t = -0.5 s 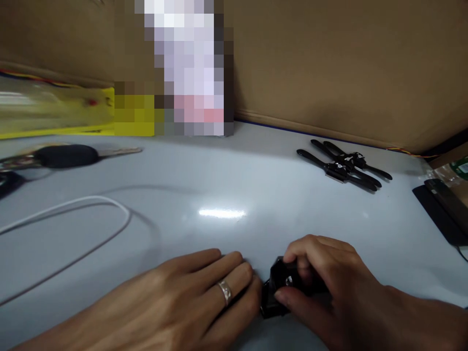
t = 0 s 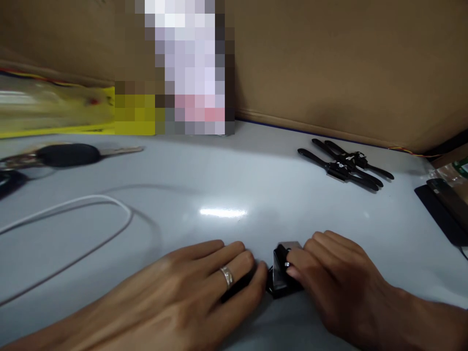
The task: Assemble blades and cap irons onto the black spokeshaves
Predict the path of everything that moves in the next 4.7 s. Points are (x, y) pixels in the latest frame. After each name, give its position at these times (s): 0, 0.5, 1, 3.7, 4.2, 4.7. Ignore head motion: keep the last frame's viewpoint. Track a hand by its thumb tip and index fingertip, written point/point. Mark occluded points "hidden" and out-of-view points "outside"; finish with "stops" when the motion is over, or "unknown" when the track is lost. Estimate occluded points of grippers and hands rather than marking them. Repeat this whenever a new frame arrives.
black spokeshave body: (285, 278) (287, 288) (288, 287) (237, 172) (242, 172) (242, 172)
black spokeshave body: (337, 172) (337, 172) (337, 172) (334, 178) (328, 175) (283, 260)
black cap iron: hidden hidden hidden hidden (329, 172) (282, 255)
silver wing screw: (287, 263) (290, 267) (293, 272) (307, 172) stops
left hand: (230, 275)/(261, 288) (240, 285)/(263, 289) (235, 316)/(245, 297) (199, 180)/(215, 170) (245, 319)/(290, 282) unknown
right hand: (302, 262)/(291, 293) (285, 274)/(288, 292) (291, 274)/(278, 279) (352, 189)/(345, 188) (345, 190)/(341, 191) (323, 260)/(307, 271)

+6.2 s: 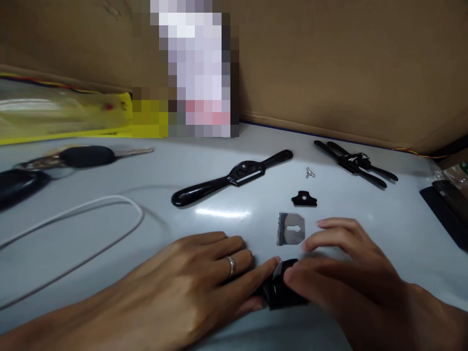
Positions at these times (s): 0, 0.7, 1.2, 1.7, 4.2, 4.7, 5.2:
black spokeshave body: hidden (284, 288) (281, 289) (284, 287) hidden (256, 192) (256, 192)
black spokeshave body: (350, 164) (350, 164) (350, 164) (350, 164) (351, 166) (302, 266) (296, 276)
black cap iron: hidden hidden hidden hidden (351, 163) (301, 263) (296, 272)
silver wing screw: hidden (293, 273) (294, 273) (295, 274) (366, 189) stops
silver wing screw: hidden hidden hidden hidden (355, 159) (301, 255) (296, 265)
right hand: (298, 279)/(271, 285) (287, 288)/(275, 311) (288, 287)/(267, 303) (290, 288)/(281, 310) (352, 190)/(356, 192) (340, 267)/(345, 286) (333, 267)/(332, 277)

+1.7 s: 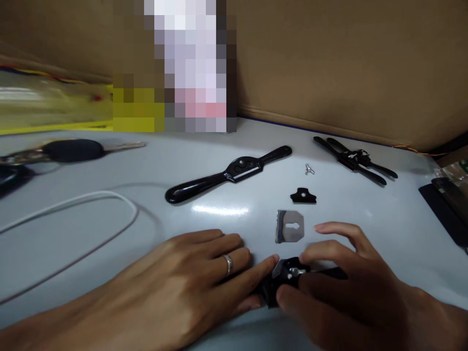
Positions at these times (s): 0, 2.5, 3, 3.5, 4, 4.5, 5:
black spokeshave body: (282, 285) hidden (253, 188) stops
black spokeshave body: (350, 162) (352, 163) (302, 264) (296, 273) (290, 278) (290, 277) (296, 277)
black cap iron: hidden (351, 160) (300, 260) (295, 269) (295, 270) stops
silver wing screw: (294, 272) (366, 186) stops
silver wing screw: hidden (354, 156) (299, 252) (294, 262) (293, 268) stops
right hand: (289, 286)/(279, 308) (352, 187)/(356, 189) (338, 264)/(343, 283) (331, 264)/(330, 274) (277, 263)/(287, 260) (292, 259)/(286, 264) (317, 197)/(307, 202)

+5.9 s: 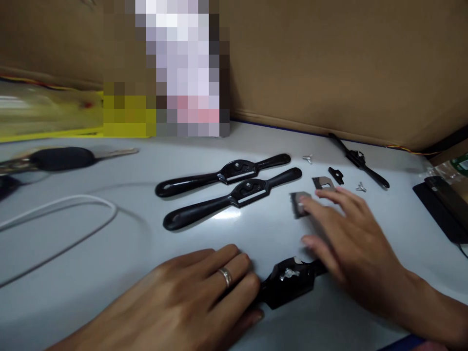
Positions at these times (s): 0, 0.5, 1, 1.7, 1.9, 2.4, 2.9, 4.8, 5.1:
black spokeshave body: (289, 282) (285, 283) (283, 284) (281, 284) (282, 284) (284, 283) (281, 285) (286, 294) (286, 294)
black spokeshave body: (356, 159) (356, 159) (356, 159) (356, 159) (356, 159) (356, 159) (356, 159) (283, 248) (286, 243)
slotted steel blade: (301, 204) (314, 203) stops
silver wing screw: (290, 274) (289, 274) (289, 275) (288, 276) (288, 275) (289, 274) hidden (308, 174) (308, 174)
silver wing screw: (360, 154) (360, 154) (360, 154) (360, 154) (360, 154) (360, 154) (360, 154) (286, 244) (286, 233)
left hand: (263, 293)/(255, 296) (257, 290)/(251, 297) (255, 292)/(251, 302) (250, 284)/(250, 303) (255, 289)/(251, 303) (255, 289)/(252, 302) (261, 292)/(250, 306) (232, 254)/(253, 234) (247, 258)/(264, 242)
right hand: (306, 223)/(293, 206) (278, 279)/(289, 291) (275, 290)/(284, 286) (269, 301)/(281, 289) (274, 294)/(284, 280) (275, 288)/(283, 280) (291, 269)/(283, 283) (323, 236)/(305, 241) (314, 229)/(303, 235)

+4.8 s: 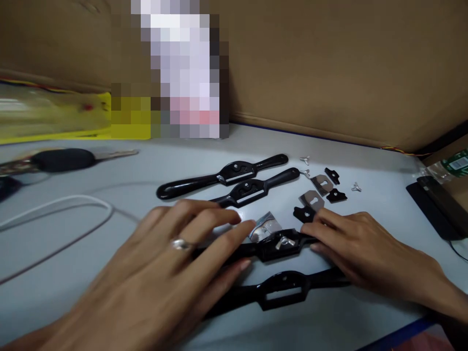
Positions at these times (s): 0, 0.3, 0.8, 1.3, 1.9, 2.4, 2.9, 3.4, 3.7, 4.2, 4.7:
silver wing screw: (284, 242) (284, 231) (286, 235) (288, 238) (288, 238) (288, 238) (288, 238) (290, 242) (289, 236) (282, 243) (294, 191)
left hand: (232, 252)/(252, 233) (246, 255)/(262, 240) (242, 254)/(271, 243) (232, 262)/(272, 242) (221, 268)/(274, 243) (226, 267)/(273, 244) unknown
right hand: (320, 234)/(302, 240) (311, 227)/(301, 233) (298, 229)/(278, 240) (321, 224)/(280, 230) (305, 243)/(264, 254) (299, 244)/(268, 250) (310, 241)/(290, 260) (314, 227)/(289, 243) (310, 232)/(289, 249) (293, 230)/(284, 252) (304, 208)/(290, 201)

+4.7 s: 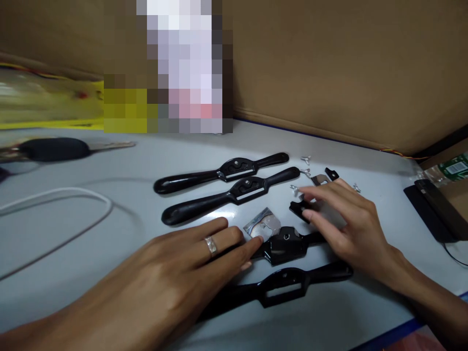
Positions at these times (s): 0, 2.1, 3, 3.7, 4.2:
black spokeshave body: (282, 287) (282, 287) (282, 287) (282, 287) (279, 274)
black spokeshave body: (284, 248) (287, 237) (278, 256) (276, 255) (272, 243)
left hand: (238, 261)/(276, 228) (212, 277)/(271, 258) (219, 285)/(267, 269) (214, 284)/(265, 268) (205, 271)/(260, 257)
right hand: (304, 208)/(290, 200) (307, 193)/(297, 186) (285, 233)/(267, 213) (279, 220)/(270, 195) (293, 192)/(280, 172)

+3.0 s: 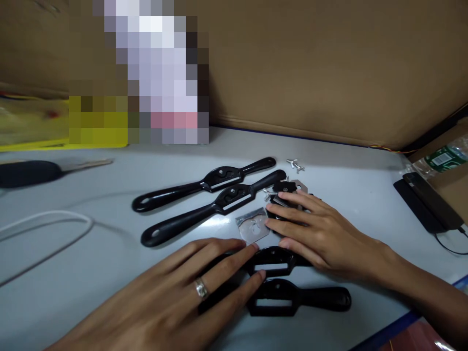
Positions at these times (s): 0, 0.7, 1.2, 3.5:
black spokeshave body: (273, 297) (273, 297) (269, 282) hidden
black spokeshave body: (272, 261) (270, 261) (265, 249) (230, 194)
left hand: (211, 298)/(259, 277) (205, 298)/(256, 276) (195, 285)/(250, 265) unknown
right hand: (275, 239)/(257, 219) (270, 226)/(260, 201) (284, 196)/(270, 176) (314, 187)/(328, 174)

